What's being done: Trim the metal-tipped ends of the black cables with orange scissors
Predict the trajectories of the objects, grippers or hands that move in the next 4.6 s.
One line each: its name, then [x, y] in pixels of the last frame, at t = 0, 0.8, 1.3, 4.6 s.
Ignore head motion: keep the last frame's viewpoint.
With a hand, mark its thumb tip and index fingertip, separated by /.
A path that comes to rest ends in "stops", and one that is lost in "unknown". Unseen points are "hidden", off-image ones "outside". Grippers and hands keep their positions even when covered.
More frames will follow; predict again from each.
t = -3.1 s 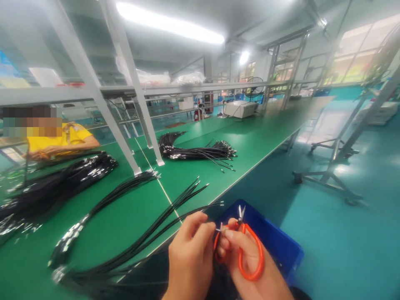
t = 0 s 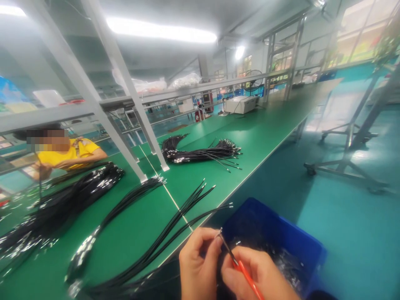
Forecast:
orange scissors: hidden [250, 264] [257, 247] [253, 265]
black metal-tipped cable: [219, 236] [222, 230] [235, 237] [220, 233]
left hand: [219, 235]/[222, 240] [221, 232]/[224, 235] [231, 240]/[237, 249] [220, 238]/[219, 242]

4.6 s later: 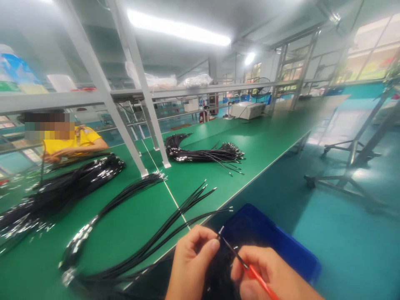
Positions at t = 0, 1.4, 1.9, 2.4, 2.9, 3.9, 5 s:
orange scissors: [252, 272] [254, 254] [257, 272] [249, 269] [251, 277] [283, 244] [278, 263]
black metal-tipped cable: [219, 236] [228, 245] [217, 238] [221, 244] [220, 238] hidden hidden
black metal-tipped cable: [209, 214] [209, 214] [209, 214] [209, 214] [209, 214] [206, 213] [245, 261]
left hand: [219, 240]/[217, 245] [226, 247]/[224, 257] [216, 241]/[213, 252] [222, 247]/[218, 256] [222, 241]/[222, 250] [200, 215]/[204, 214] [243, 261]/[240, 271]
right hand: [238, 282]/[236, 279] [229, 236]/[236, 232] [239, 286]/[229, 274] [241, 282]/[227, 284] [234, 282]/[235, 274] [253, 226]/[255, 223] [250, 244]/[254, 235]

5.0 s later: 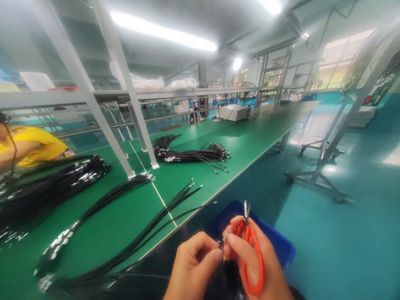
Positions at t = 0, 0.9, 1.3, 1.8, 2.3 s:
orange scissors: [249, 243] [233, 241] [230, 234] [229, 235] [232, 243]
black metal-tipped cable: [221, 244] [210, 235] [207, 230] [202, 232] [202, 232]
left hand: [222, 247]/[220, 257] [212, 232]/[207, 237] [197, 230]/[207, 228] [205, 235]/[207, 244] [205, 235]/[203, 243]
right hand: [227, 230]/[231, 223] [216, 231]/[216, 227] [215, 225]/[215, 221] [212, 224]/[213, 221] [214, 227]/[219, 219]

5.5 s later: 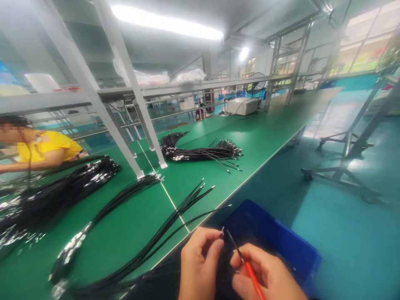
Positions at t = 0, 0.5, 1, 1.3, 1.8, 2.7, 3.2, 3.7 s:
orange scissors: hidden [250, 250] [262, 248] [263, 250] [269, 245] [258, 249] [266, 249] [254, 258]
black metal-tipped cable: [222, 235] [232, 248] [235, 247] [237, 249] [237, 246] [239, 248] [240, 247] [233, 245]
left hand: [219, 239]/[223, 237] [230, 250]/[234, 258] [228, 251]/[229, 260] [229, 253]/[232, 265] [226, 247]/[235, 261] [232, 249]/[242, 277] [229, 249]/[240, 271] [225, 245]/[233, 254]

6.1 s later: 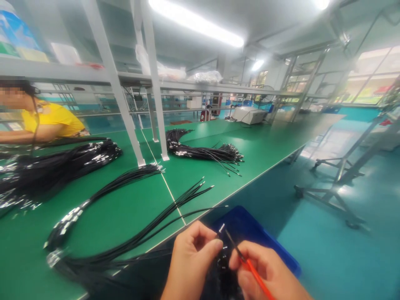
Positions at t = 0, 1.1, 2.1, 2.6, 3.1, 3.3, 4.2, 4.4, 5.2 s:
orange scissors: hidden [249, 265] [241, 260] [245, 270] [238, 262] [238, 271] [281, 246] [265, 250] [254, 260]
black metal-tipped cable: [219, 233] [216, 236] [227, 240] [213, 233] [217, 240] [216, 238] hidden hidden hidden
black metal-tipped cable: [208, 209] [208, 209] [208, 209] [208, 209] [208, 209] [208, 209] [222, 208] [233, 229] [229, 250]
left hand: [220, 240]/[214, 245] [217, 239]/[213, 245] [222, 244]/[226, 255] [211, 233]/[210, 245] [219, 241]/[214, 251] [214, 237]/[212, 246] [221, 209]/[222, 211] [228, 232]/[227, 239] [234, 250]/[228, 253]

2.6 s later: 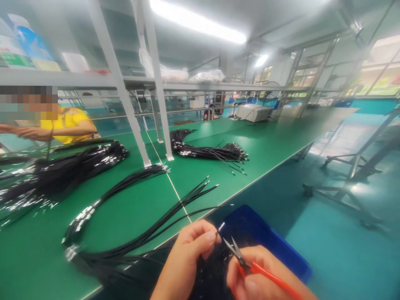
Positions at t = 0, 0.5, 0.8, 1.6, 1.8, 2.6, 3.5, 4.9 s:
orange scissors: [252, 268] [244, 261] [244, 269] [288, 245] [273, 249] [261, 259] [260, 250] [244, 260]
black metal-tipped cable: [212, 208] [212, 208] [212, 208] [227, 207] [238, 227] [234, 248] [232, 239] [224, 237]
left hand: [217, 231]/[216, 243] [225, 239]/[220, 249] [220, 235]/[218, 245] [226, 208]/[228, 210] [234, 231]/[233, 238] [240, 248]/[235, 251] [227, 238]/[231, 228] [234, 245]/[227, 252]
right hand: [246, 280]/[231, 284] [234, 268]/[223, 267] [227, 280]/[229, 284] [259, 225]/[263, 221] [251, 231]/[257, 225] [241, 239]/[245, 234] [242, 236]/[242, 232] [230, 236]/[231, 234]

